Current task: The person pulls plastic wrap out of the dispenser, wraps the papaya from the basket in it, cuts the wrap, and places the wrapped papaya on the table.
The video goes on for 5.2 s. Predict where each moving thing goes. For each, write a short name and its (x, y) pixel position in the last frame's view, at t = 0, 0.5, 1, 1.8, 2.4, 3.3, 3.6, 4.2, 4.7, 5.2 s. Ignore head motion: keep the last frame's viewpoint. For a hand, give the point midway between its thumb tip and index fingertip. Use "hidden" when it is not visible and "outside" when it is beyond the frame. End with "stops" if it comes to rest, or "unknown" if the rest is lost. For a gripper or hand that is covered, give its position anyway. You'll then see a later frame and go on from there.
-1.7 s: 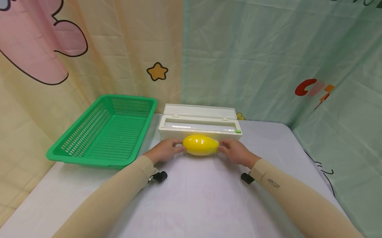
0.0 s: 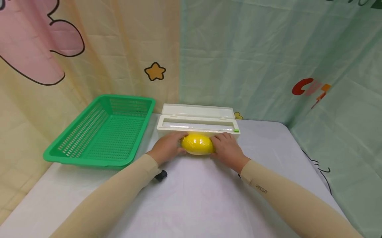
yellow papaya: (198, 144) (198, 145) (198, 146) (198, 147) (199, 149) (200, 151) (199, 151) (202, 153) stops
clear plastic wrap sheet: (198, 140) (198, 141) (199, 142) (198, 144) (199, 145) (201, 149) (201, 150) (212, 152) stops
left hand: (186, 144) (186, 146) (186, 145) (183, 146) (181, 148) (183, 140) (184, 138) (188, 132) (197, 130) (207, 129)
right hand: (210, 148) (210, 148) (209, 148) (209, 149) (212, 150) (214, 148) (216, 143) (231, 131) stops

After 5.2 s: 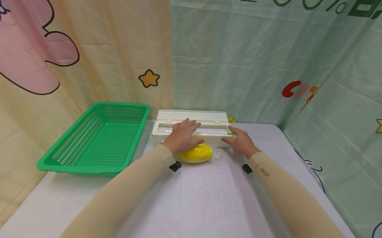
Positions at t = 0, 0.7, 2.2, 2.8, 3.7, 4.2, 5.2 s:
green sliding cutter: (230, 133) (230, 133) (228, 133) (222, 133) (208, 134) (197, 134) (171, 133)
left hand: (201, 132) (224, 133) (226, 134) (220, 134) (206, 134) (194, 134) (167, 135)

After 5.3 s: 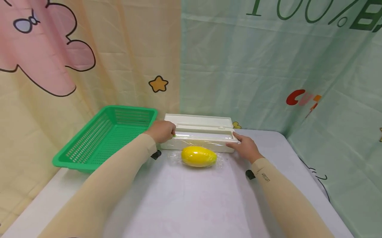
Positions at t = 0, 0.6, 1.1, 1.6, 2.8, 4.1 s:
green sliding cutter: (174, 136) (167, 135) (166, 135) (163, 135) hidden hidden
left hand: (171, 137) (164, 136) (163, 136) (159, 136) (169, 137) (165, 142)

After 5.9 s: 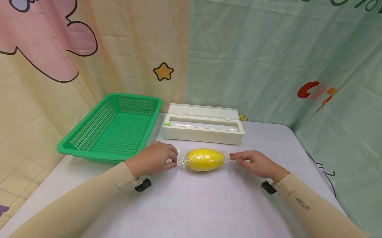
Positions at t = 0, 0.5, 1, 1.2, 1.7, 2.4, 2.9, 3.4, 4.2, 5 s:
left hand: (173, 167) (174, 169) (187, 156) (191, 158) (193, 156) (195, 157) (197, 157) (197, 156) (195, 158) (194, 161)
right hand: (233, 161) (230, 165) (226, 163) (224, 166) (220, 162) (221, 164) (215, 160) (215, 161) (215, 160) (218, 161)

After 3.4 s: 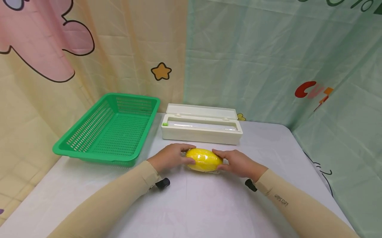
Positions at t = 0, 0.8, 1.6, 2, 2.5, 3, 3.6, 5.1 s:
clear plastic wrap sheet: (204, 161) (204, 160) (201, 160) (200, 159) (198, 161) (196, 164) stops
left hand: (195, 156) (193, 158) (192, 161) (195, 161) (194, 162) (190, 163) (187, 174) (189, 187)
right hand: (214, 161) (213, 160) (216, 161) (211, 159) (207, 156) (202, 155) (204, 153) (203, 158)

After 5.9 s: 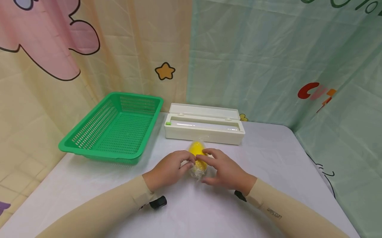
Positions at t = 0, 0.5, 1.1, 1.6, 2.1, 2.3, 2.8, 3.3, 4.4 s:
left hand: (193, 167) (194, 168) (193, 167) (196, 160) (197, 161) (198, 160) (197, 158) (195, 157) (197, 163)
right hand: (198, 169) (199, 168) (199, 166) (200, 163) (204, 157) (204, 156) (200, 160) stops

